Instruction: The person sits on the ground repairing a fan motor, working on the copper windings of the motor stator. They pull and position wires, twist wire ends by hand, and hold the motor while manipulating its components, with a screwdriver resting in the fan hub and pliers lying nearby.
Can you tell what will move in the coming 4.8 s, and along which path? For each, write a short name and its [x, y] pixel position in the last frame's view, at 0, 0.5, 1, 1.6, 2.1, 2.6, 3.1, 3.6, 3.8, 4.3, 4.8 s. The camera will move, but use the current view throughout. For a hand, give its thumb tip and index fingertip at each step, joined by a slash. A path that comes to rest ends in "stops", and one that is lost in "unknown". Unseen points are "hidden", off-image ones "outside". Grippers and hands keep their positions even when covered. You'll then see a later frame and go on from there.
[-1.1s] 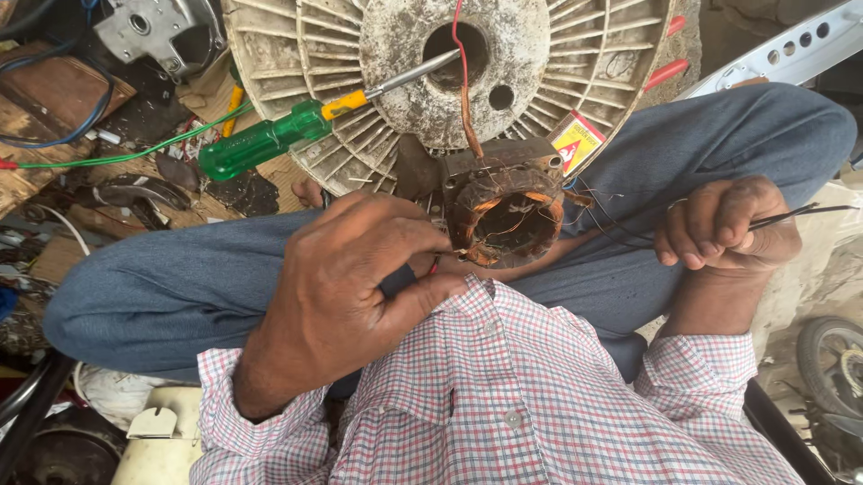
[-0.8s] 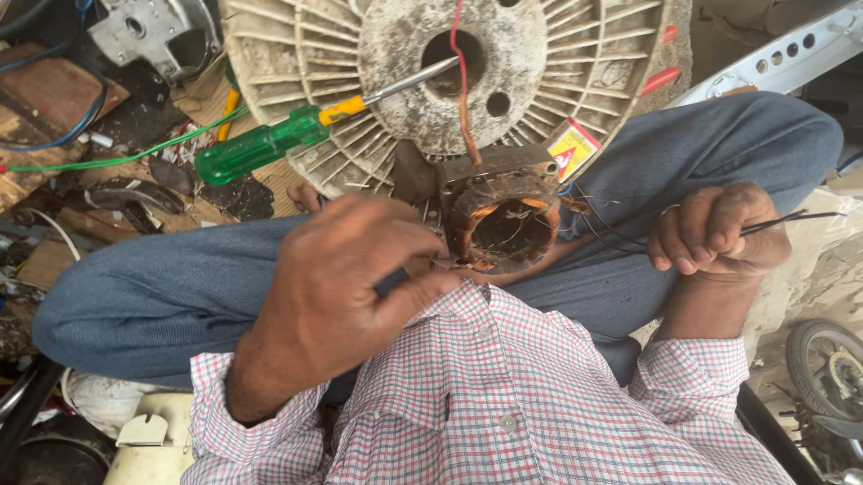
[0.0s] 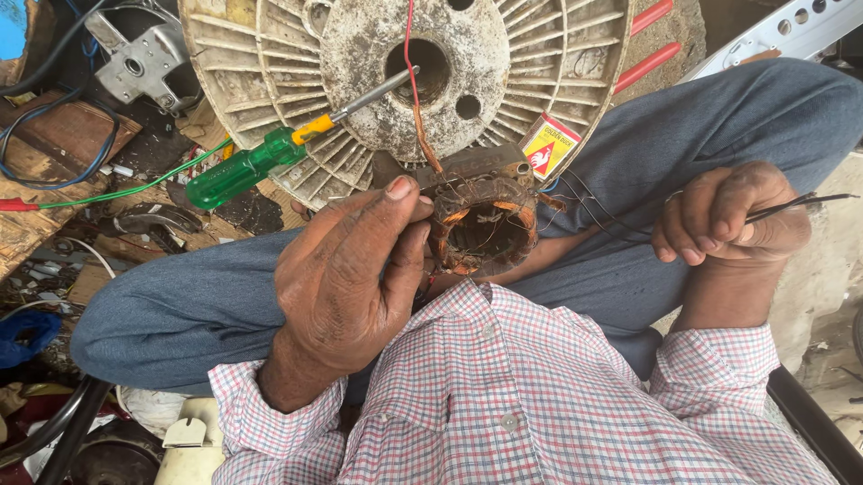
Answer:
black wires: [762, 213] [762, 213] [759, 213] [758, 213] [758, 214] [752, 219] [711, 258] [580, 280] [658, 260] [673, 241] [674, 240]
left hand: [428, 219]/[407, 179] [420, 228]/[427, 186] [431, 231]/[435, 195] [415, 220]/[417, 190] [395, 223]/[368, 179] [353, 245]/[336, 238] [503, 331]/[512, 328] [520, 333]/[526, 322] [336, 288]/[324, 286] [441, 218]/[439, 203] [471, 184]/[465, 180]
right hand: [745, 232]/[724, 235] [746, 235]/[726, 235] [741, 229]/[722, 233] [738, 229]/[717, 234] [736, 231]/[718, 238] [737, 216]/[707, 227] [700, 275]/[675, 274] [588, 294]/[575, 284] [663, 268]/[647, 264] [679, 253]/[657, 248] [674, 257]/[652, 252]

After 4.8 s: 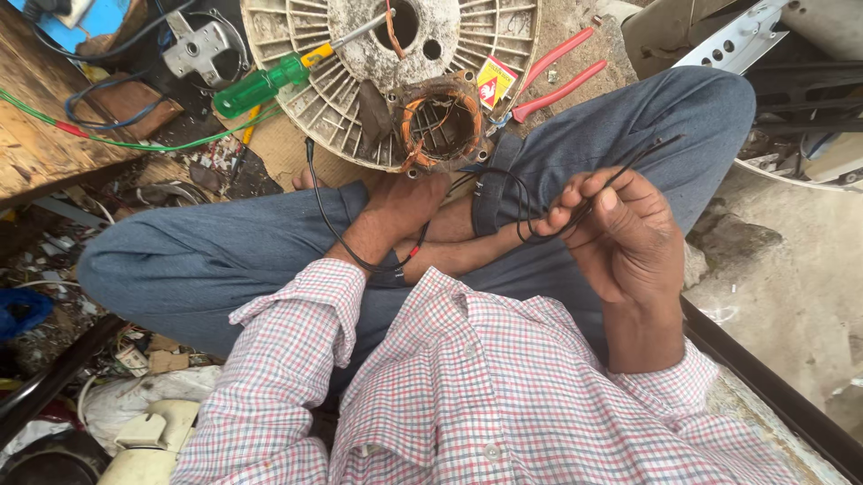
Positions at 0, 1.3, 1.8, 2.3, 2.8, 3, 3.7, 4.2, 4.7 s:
black wires: [610, 182] [500, 213] [498, 211] [500, 209] [507, 205] [514, 207] [543, 207] [560, 211] [547, 214]
small yellow metal blade: hidden [337, 163] [342, 163] [344, 160] [338, 161] [339, 161] [342, 158] [112, 154] hidden
left hand: [449, 180]/[445, 180] [389, 175]/[389, 153] [380, 187]/[387, 161] [396, 193]/[395, 164] [387, 195]/[384, 166] [369, 181]/[359, 164] [420, 192]/[413, 161] [160, 182]/[144, 167] [298, 180]/[294, 178]
right hand: [612, 197]/[594, 197] [486, 229]/[469, 220] [483, 229]/[464, 220] [487, 226]/[471, 217] [497, 221]/[482, 212] [507, 222]/[490, 214] [526, 225]/[510, 221] [547, 228]/[531, 227] [550, 224]/[532, 221]

